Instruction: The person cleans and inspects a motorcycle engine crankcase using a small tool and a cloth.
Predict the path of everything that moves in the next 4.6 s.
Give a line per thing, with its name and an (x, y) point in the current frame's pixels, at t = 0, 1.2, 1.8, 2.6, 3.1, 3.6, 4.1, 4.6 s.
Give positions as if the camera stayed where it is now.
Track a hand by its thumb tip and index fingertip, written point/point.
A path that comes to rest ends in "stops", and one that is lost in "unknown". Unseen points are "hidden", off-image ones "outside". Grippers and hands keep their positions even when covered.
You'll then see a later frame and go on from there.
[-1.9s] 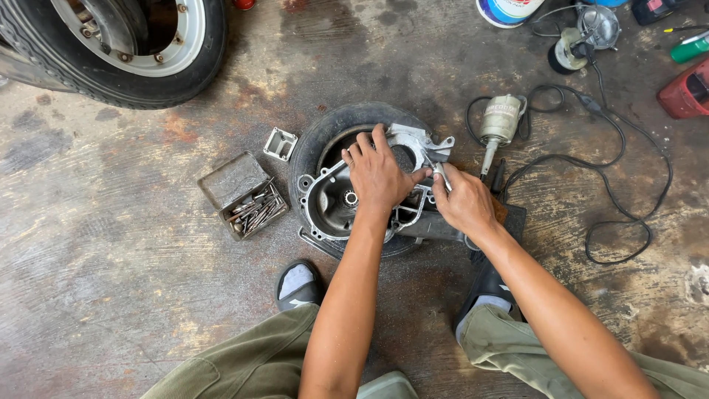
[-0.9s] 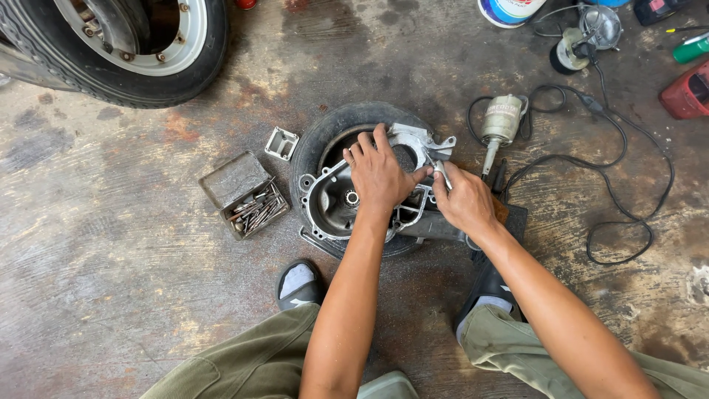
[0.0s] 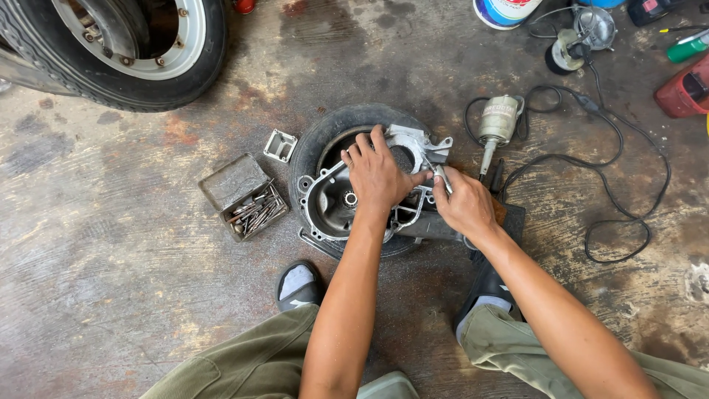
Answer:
right hand: (439, 179)/(439, 173) (435, 176)/(436, 172) (433, 177)/(435, 170) (436, 186)/(438, 181) (435, 184)/(437, 181) (435, 183)/(440, 179) (433, 184)/(440, 178) (445, 193)/(448, 190)

